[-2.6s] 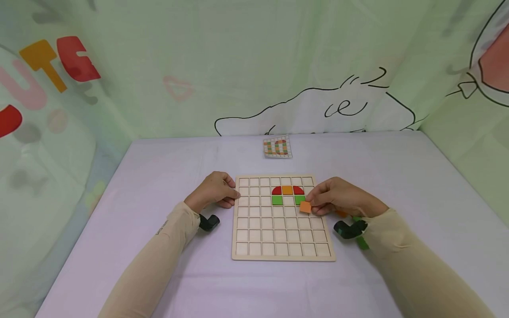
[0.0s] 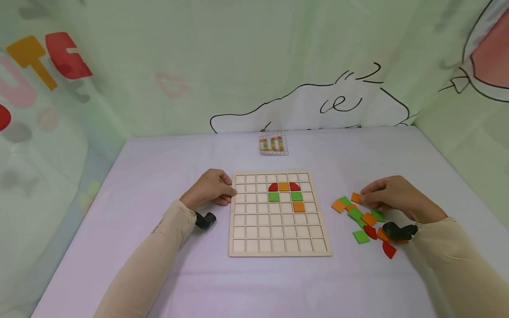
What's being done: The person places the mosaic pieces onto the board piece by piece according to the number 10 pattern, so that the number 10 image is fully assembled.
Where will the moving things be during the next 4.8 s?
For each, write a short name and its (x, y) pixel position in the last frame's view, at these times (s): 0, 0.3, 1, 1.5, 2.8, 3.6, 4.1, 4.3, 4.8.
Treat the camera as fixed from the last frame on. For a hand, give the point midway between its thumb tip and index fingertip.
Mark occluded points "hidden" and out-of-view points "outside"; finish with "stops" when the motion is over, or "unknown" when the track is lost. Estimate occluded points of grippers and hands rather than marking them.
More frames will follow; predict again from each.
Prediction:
orange square tile: (356, 198) (355, 198) (347, 194) (328, 194) (290, 202) (278, 205) stops
right hand: (370, 197) (368, 202) (361, 191) (342, 190) (304, 198) (292, 201) (291, 203) (291, 202) (293, 198)

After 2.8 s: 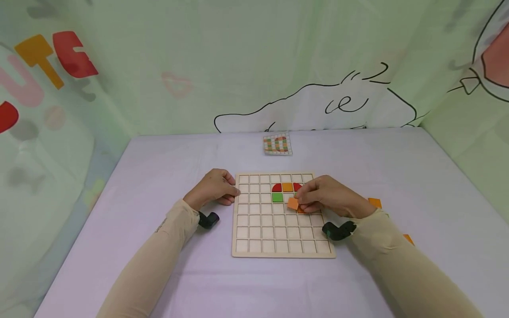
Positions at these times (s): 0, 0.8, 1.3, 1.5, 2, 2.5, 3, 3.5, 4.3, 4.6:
orange square tile: (293, 203) (281, 206) stops
green square tile: (384, 218) (384, 218) (384, 218) (384, 218) (384, 218) (384, 218) (384, 218) (381, 217) (373, 209) (355, 207)
right hand: (308, 200) (296, 202) (295, 204) (295, 203) (297, 199) (308, 196) (377, 196) (393, 216) (386, 205) (370, 203)

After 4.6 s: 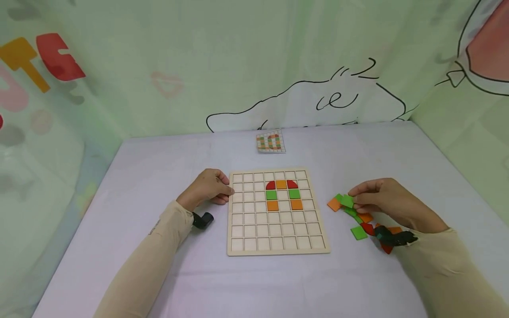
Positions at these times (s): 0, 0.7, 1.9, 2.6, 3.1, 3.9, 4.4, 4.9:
green square tile: (347, 201) (322, 204) (301, 215) stops
green square tile: (352, 211) (352, 211) (352, 211) (352, 211) (352, 211) (350, 208) (352, 201) (325, 203)
right hand: (362, 197) (335, 200) (314, 209) (313, 211) (333, 194) (361, 210) (358, 200) (337, 199)

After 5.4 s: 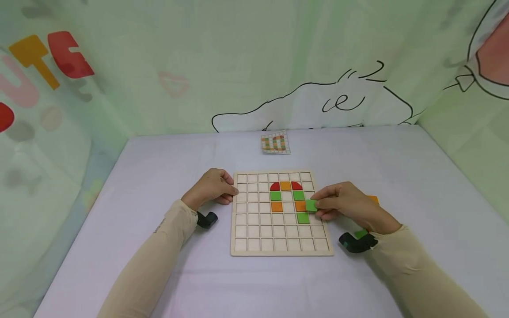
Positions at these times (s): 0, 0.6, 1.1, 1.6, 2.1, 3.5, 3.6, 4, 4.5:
green square tile: (311, 206) (290, 209) (283, 215) (279, 217) stops
orange square tile: (340, 206) (340, 206) (340, 206) (340, 206) (340, 206) (336, 206) (335, 207) (335, 208) (322, 214)
right hand: (323, 202) (303, 207) (295, 210) (292, 213) (292, 214) (348, 210) (348, 209) (345, 207) (334, 210)

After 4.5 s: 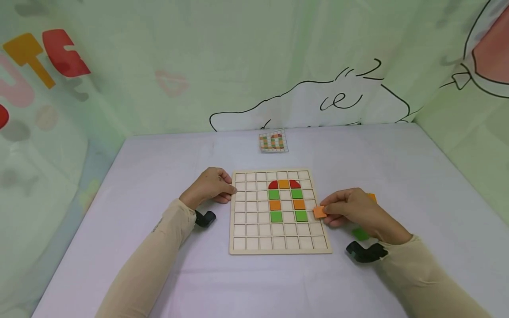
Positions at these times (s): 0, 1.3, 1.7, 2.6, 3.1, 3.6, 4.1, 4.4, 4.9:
orange square tile: (320, 212) (290, 228) stops
red quarter-circle tile: (371, 230) (371, 230) (371, 230) (371, 230) (367, 230) (339, 223) (330, 225) (332, 223) (327, 224)
right hand: (332, 208) (306, 221) (309, 223) (384, 227) (381, 233) (353, 220) (343, 225) (341, 223) (340, 222)

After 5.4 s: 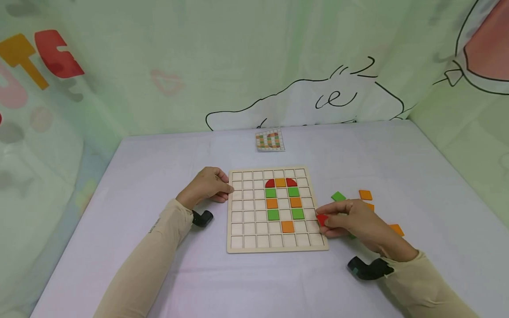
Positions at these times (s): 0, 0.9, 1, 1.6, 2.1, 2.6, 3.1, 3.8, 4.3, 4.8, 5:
red quarter-circle tile: (322, 219) (307, 220) (300, 220) (285, 218) (278, 222) (276, 225) stops
right hand: (332, 217) (314, 216) (309, 217) (295, 215) (289, 217) (287, 221) (287, 222) (287, 224) (359, 213) (395, 241) (392, 241)

